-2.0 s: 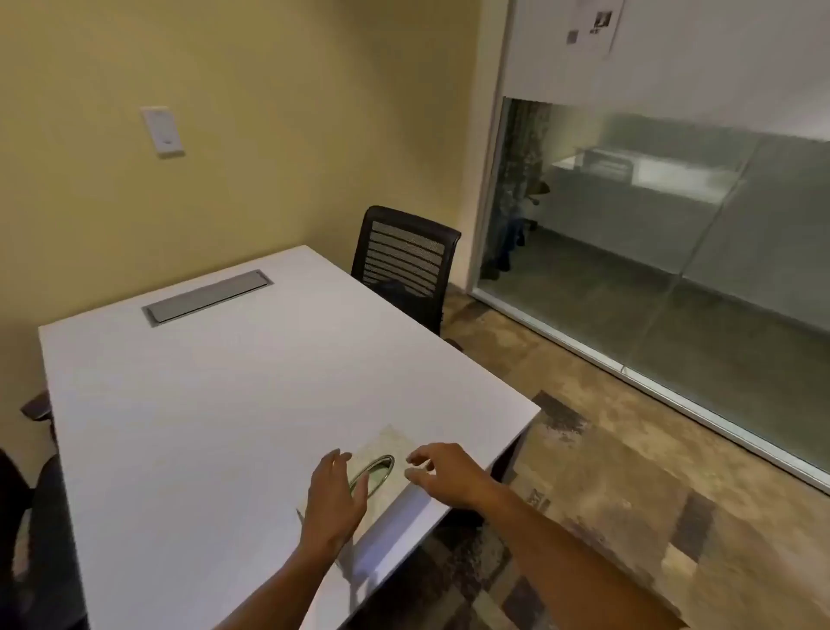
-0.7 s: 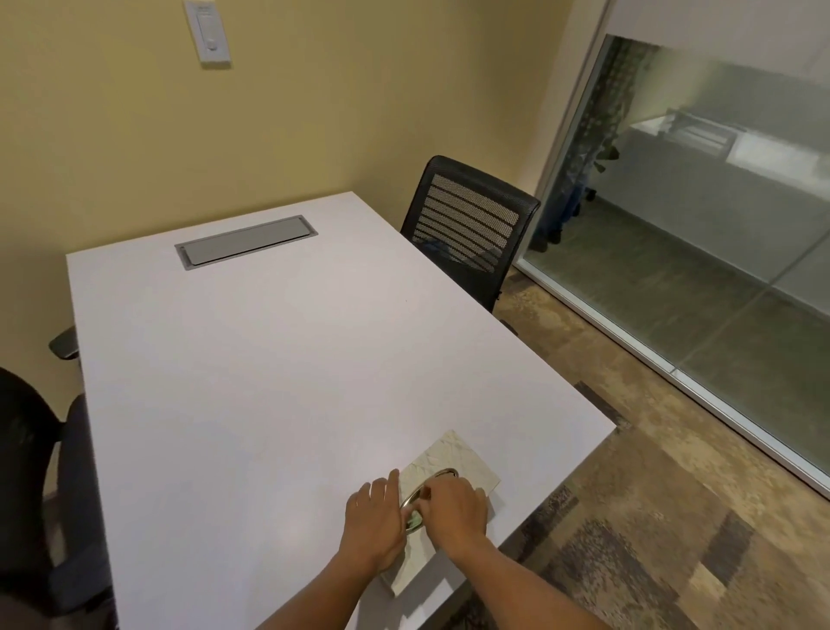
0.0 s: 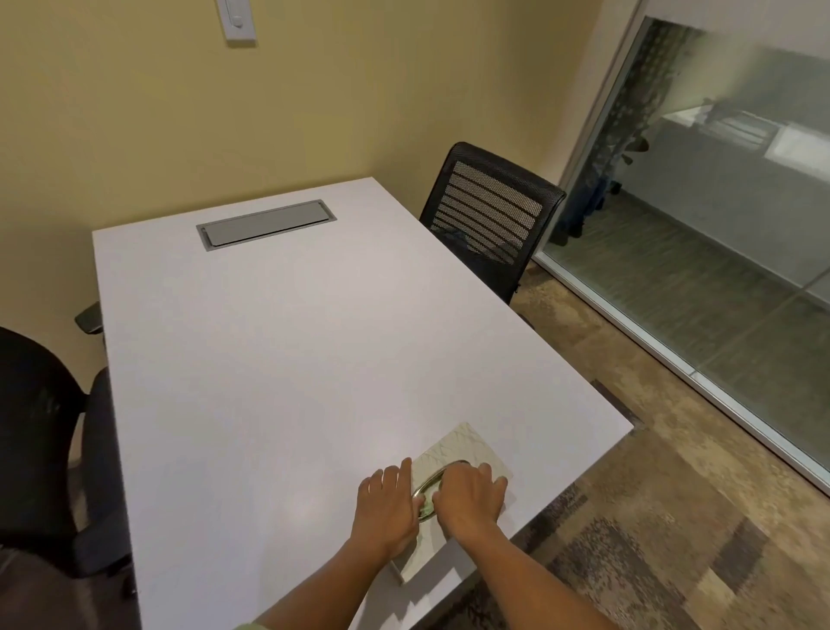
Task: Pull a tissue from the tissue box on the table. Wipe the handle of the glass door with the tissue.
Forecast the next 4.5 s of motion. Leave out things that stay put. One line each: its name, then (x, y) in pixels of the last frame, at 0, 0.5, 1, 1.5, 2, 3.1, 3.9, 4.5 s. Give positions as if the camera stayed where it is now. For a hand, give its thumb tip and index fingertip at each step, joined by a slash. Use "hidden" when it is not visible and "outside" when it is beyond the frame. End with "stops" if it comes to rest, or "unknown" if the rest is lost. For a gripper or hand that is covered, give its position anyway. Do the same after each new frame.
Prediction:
white paper tissue: hidden hidden hidden (460, 486) (488, 470) (587, 459) outside outside
left hand: (416, 490)/(405, 455) (420, 491)/(404, 455) (421, 489)/(404, 454) (423, 492)/(405, 457) (423, 494)/(405, 459) (597, 420)/(598, 439) outside outside
right hand: (442, 484)/(442, 483) (444, 488)/(444, 504) (449, 496)/(455, 510) (471, 481)/(473, 496) (499, 449)/(499, 473) (618, 452)/(600, 453) outside unknown

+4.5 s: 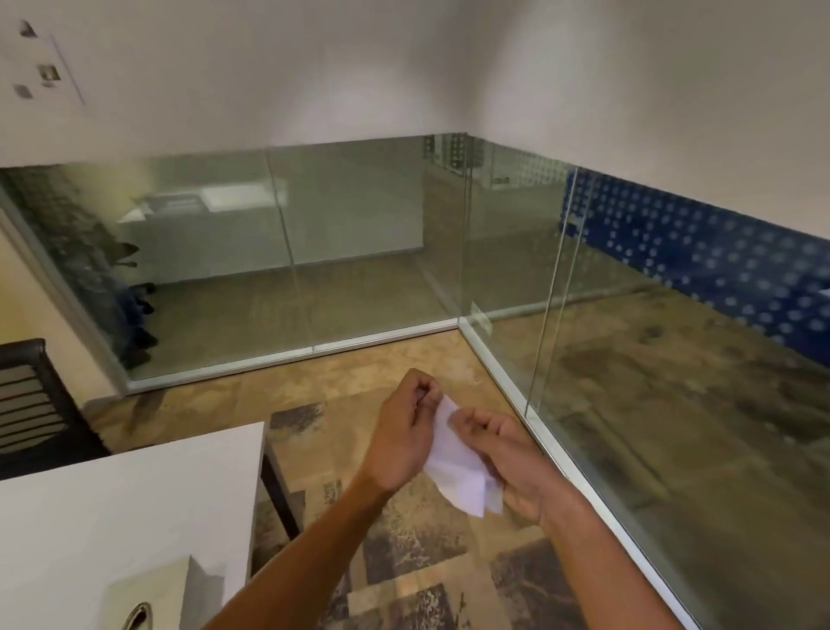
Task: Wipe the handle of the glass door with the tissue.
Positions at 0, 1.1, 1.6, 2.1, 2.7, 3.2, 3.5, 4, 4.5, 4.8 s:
white paper tissue: (458, 465) outside outside outside outside outside outside outside outside outside
left hand: (431, 391)/(437, 399) (823, 451)/(828, 479) outside outside outside outside outside outside outside outside
right hand: (446, 418)/(435, 425) outside outside outside outside outside outside outside outside outside

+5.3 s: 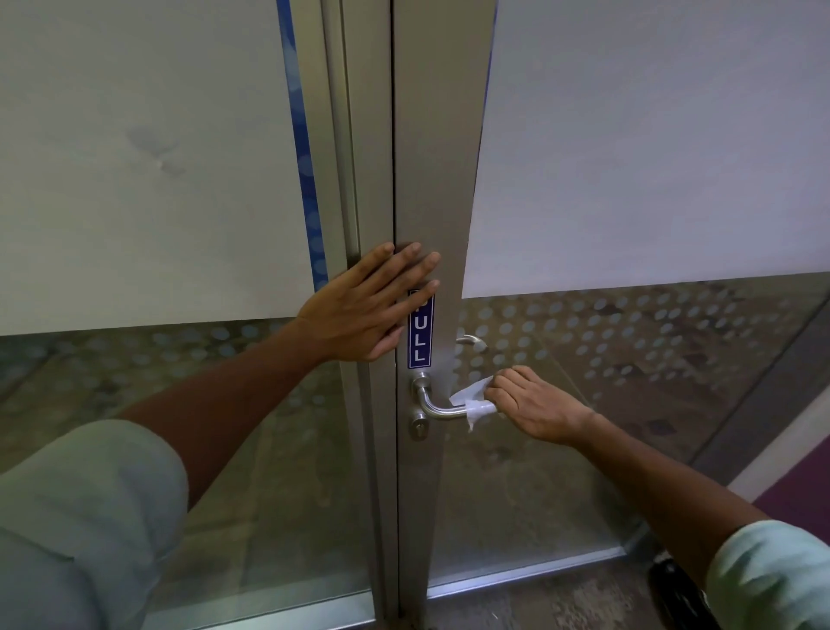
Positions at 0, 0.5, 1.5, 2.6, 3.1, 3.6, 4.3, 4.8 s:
white paper tissue: (473, 401) (487, 408) (489, 425) (405, 448) (437, 432) (423, 410) (495, 388) (551, 402)
right hand: (499, 395)/(488, 392) (504, 399)/(490, 393) (490, 419)/(498, 414) (400, 444)/(402, 425) (443, 429)/(443, 421) (419, 424)/(422, 403) (497, 408)/(495, 376) (540, 398)/(562, 396)

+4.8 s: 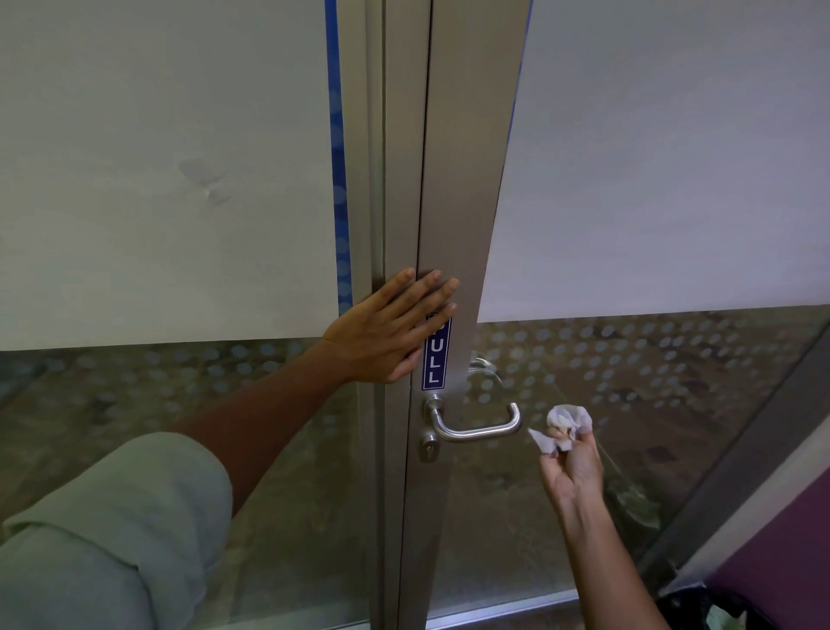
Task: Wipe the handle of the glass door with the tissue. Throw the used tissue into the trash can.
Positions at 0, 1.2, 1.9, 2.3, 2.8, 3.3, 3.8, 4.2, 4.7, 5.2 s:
white paper tissue: (563, 426) (422, 418) (559, 412) (535, 422) (470, 441) (446, 424) (455, 471) (555, 515) outside outside
left hand: (428, 345)/(453, 293) (430, 348)/(453, 293) (428, 345)/(452, 292) (426, 345)/(453, 293) (428, 346)/(455, 293) (427, 350)/(451, 294) (425, 367)/(445, 318) (504, 486)/(518, 459) (647, 568)/(644, 546) (756, 613)/(739, 596)
right hand: (551, 422)/(575, 421) (431, 430)/(434, 425) (554, 417)/(554, 413) (517, 428)/(528, 421) (449, 449)/(460, 429) (427, 423)/(437, 418) (437, 488)/(442, 461) (537, 523)/(541, 507) outside outside

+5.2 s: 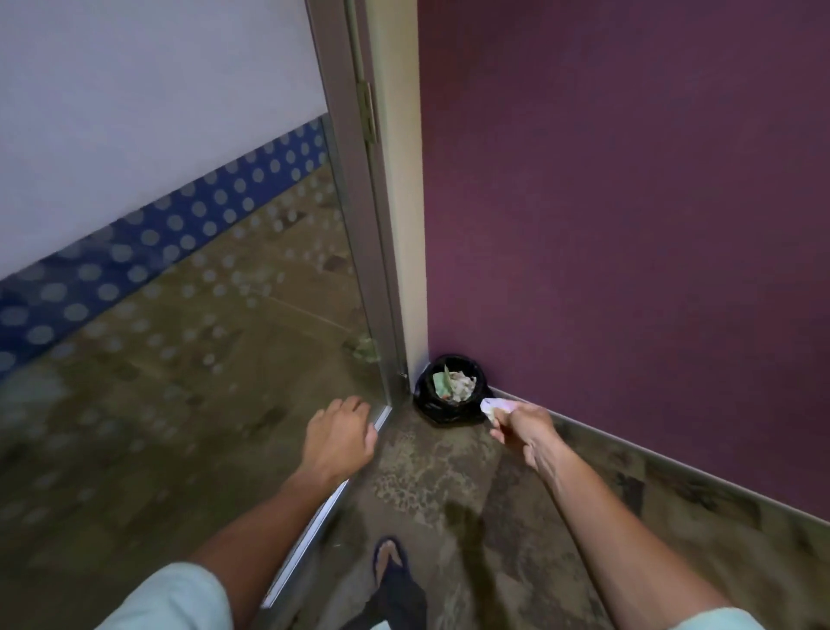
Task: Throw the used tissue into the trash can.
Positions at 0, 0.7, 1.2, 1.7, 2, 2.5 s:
white paper tissue: (497, 408) (484, 372) (470, 385) (462, 382) hidden hidden
left hand: (369, 429)/(361, 423) (400, 364)/(396, 372) (408, 362)/(405, 367) (405, 359)/(404, 363) (404, 359)/(402, 360) (406, 348)/(402, 351)
right hand: (498, 422)/(486, 407) (471, 375)/(473, 377) (467, 384)/(471, 389) (461, 384)/(463, 385) (464, 352)/(467, 359) (461, 331)/(460, 325)

